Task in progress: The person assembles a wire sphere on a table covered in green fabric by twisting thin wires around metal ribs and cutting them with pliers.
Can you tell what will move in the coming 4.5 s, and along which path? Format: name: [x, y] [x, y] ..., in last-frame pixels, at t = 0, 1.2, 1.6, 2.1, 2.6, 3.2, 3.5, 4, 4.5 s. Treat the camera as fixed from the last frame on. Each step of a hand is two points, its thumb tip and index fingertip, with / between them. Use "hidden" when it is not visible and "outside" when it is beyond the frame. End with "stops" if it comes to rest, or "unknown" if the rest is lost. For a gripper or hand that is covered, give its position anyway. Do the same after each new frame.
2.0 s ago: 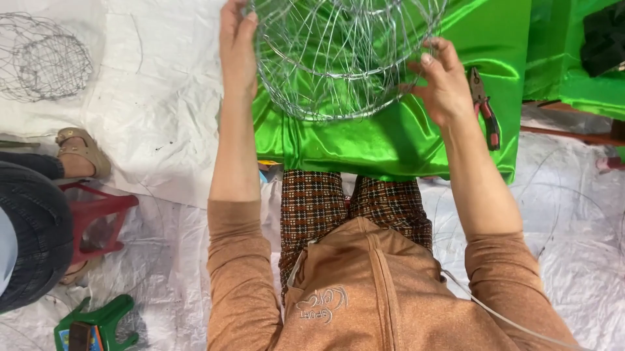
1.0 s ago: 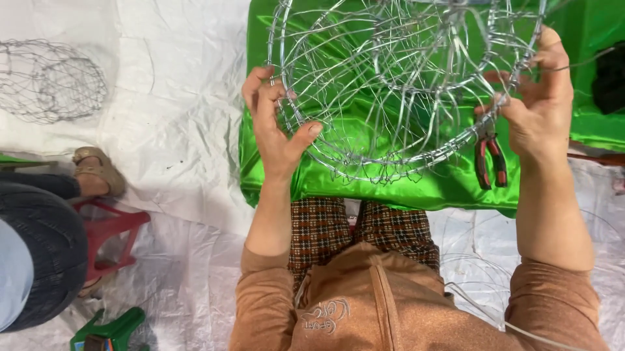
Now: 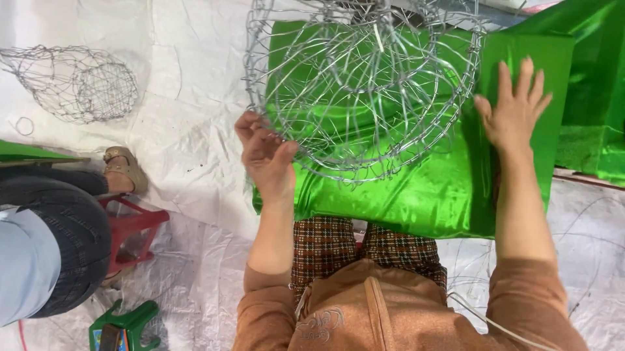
silver wire sphere frame: [363, 78] [398, 113] [398, 113] [396, 113] [395, 121] [401, 128] stops
left hand: [296, 143]/[278, 141] [324, 164]/[305, 144] [394, 189]/[398, 169] [404, 183]/[397, 187] [395, 183]/[396, 189] [392, 190]/[392, 182] [398, 157]/[399, 136] [411, 154]/[406, 122] [408, 152]/[407, 128]
right hand: [475, 93]/[503, 63] [450, 187]/[451, 182] [421, 193]/[421, 186] [416, 172]/[419, 168] [407, 182]/[427, 166] [409, 175]/[425, 155] [445, 155]/[457, 144] [438, 137]/[435, 139] [414, 162]/[422, 160]

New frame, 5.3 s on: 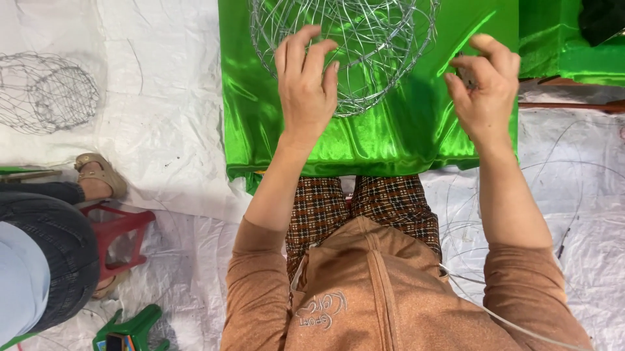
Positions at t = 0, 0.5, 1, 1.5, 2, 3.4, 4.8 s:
red and black pliers: [466, 100] [466, 100] [466, 100] [466, 100] [466, 100] [504, 177] [420, 153]
left hand: [332, 58]/[333, 48] [329, 71]/[319, 26] [338, 60]/[334, 50] [274, 83]/[259, 63] [341, 107]/[339, 94] [351, 96]/[357, 62] [363, 104]/[367, 83]
right hand: [450, 74]/[455, 64] [412, 26]/[421, 1] unknown

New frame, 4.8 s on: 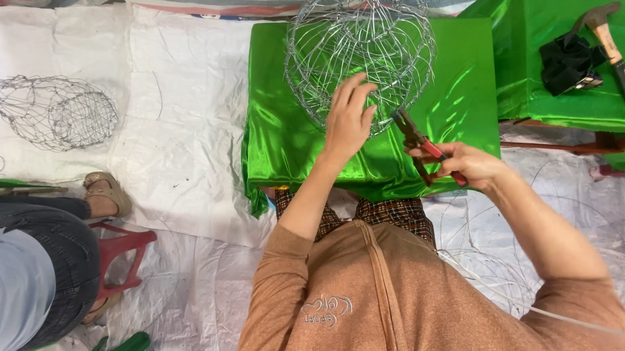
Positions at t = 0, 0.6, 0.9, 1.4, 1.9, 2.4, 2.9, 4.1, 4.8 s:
silver wire sphere frame: [359, 60] [361, 61] [359, 57] [359, 51] [360, 47] [358, 44] [358, 47] [362, 57] [361, 63]
red and black pliers: [422, 144] [454, 119] [449, 120] stops
left hand: [371, 105]/[375, 87] [371, 130]/[368, 113] [370, 109]/[370, 103] [375, 81]/[366, 79] [374, 79]/[363, 80] [373, 81]/[368, 79] [376, 81]/[368, 78] [365, 88]/[367, 89] [368, 106]/[370, 105]
right hand: [434, 172]/[413, 152] [454, 139]/[454, 130] [429, 141]/[432, 127] [384, 121]/[382, 118] [380, 123]/[378, 116] [373, 122]/[374, 124] [380, 114]/[377, 112] [371, 137]/[369, 132] [395, 99]/[396, 90]

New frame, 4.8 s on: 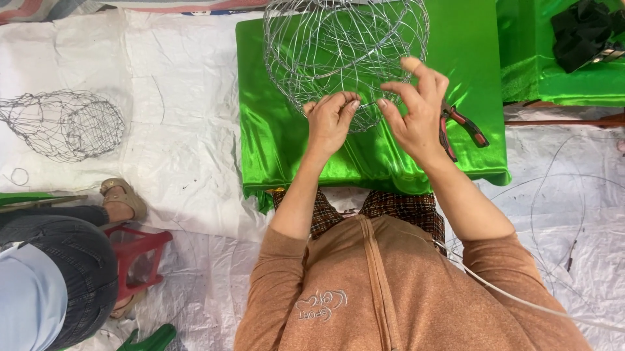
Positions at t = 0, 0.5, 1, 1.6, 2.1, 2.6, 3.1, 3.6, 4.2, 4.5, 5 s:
silver wire sphere frame: [346, 57] [346, 55] [339, 59] [343, 58] [345, 58] [344, 55] [346, 53] [359, 52] [363, 60] stops
left hand: [357, 104]/[358, 102] [360, 124]/[361, 121] [335, 96]/[341, 73] [362, 92]/[360, 76] [374, 105]/[357, 90] [369, 79]/[359, 59] [363, 74]/[357, 53] [367, 80]/[364, 61] [365, 82]/[364, 65] [371, 77]/[368, 58] [379, 88]/[375, 67]
right hand: [381, 97]/[383, 86] [362, 100]/[370, 95] [360, 95]/[366, 68] [376, 95]/[392, 82] [375, 128]/[375, 119] [401, 119]/[398, 112] [375, 118]/[373, 119] [379, 102]/[375, 100] [374, 103]/[364, 106] [394, 132]/[392, 125] [375, 140]/[386, 114]

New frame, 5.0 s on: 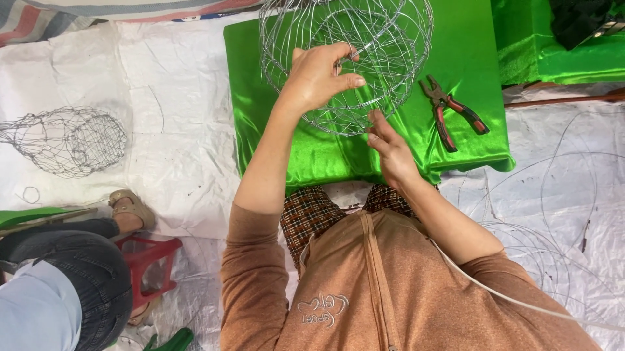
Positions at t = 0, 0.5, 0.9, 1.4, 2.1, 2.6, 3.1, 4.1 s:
silver wire sphere frame: [346, 59] [349, 57] [346, 54] [355, 50] stops
thin tie wire: [374, 112] [372, 104] [376, 104] [381, 106] [384, 115] [383, 112] [390, 114] [396, 114]
left hand: [366, 84]/[360, 63] [377, 93]/[369, 72] [380, 91]/[370, 71] [388, 91]/[377, 65] [390, 93]/[379, 66] [392, 93]/[382, 63] [390, 96]/[380, 65] [391, 95]/[378, 67]
right hand: [369, 136]/[378, 109] [369, 117]/[376, 95] [372, 113]/[377, 104] [381, 112]/[384, 109] [386, 123]/[386, 116] [384, 118]/[389, 117] [392, 116]/[394, 117] [402, 108]/[399, 118]

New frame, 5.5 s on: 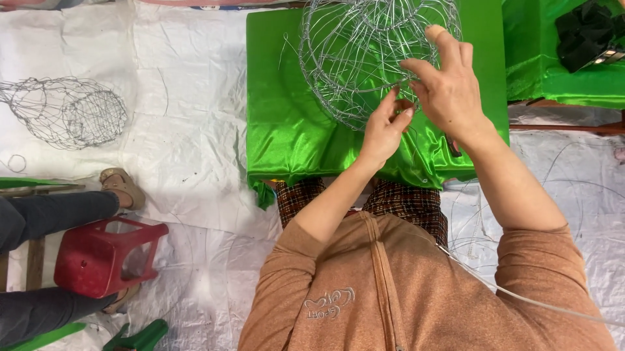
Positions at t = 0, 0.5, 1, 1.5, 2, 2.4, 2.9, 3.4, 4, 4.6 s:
red and black pliers: [454, 144] [454, 144] [458, 110] [458, 109] [497, 136] [432, 147] [424, 143] stops
thin tie wire: [408, 141] [400, 152] [415, 144] [415, 144] [415, 144] hidden hidden hidden hidden hidden
left hand: [413, 111]/[401, 83] [395, 101]/[404, 95] [382, 100]/[387, 82] [386, 91]/[393, 75] [395, 93]/[402, 89] [397, 100]/[399, 82] [391, 99]/[404, 96] stops
right hand: [416, 79]/[408, 63] [400, 80]/[397, 66] [457, 121]/[470, 117] [452, 125]/[465, 125] [489, 182]/[488, 156] [444, 197]/[423, 165] [432, 189]/[420, 166] [433, 188]/[419, 165] [435, 188]/[423, 164] [429, 175]/[423, 169]

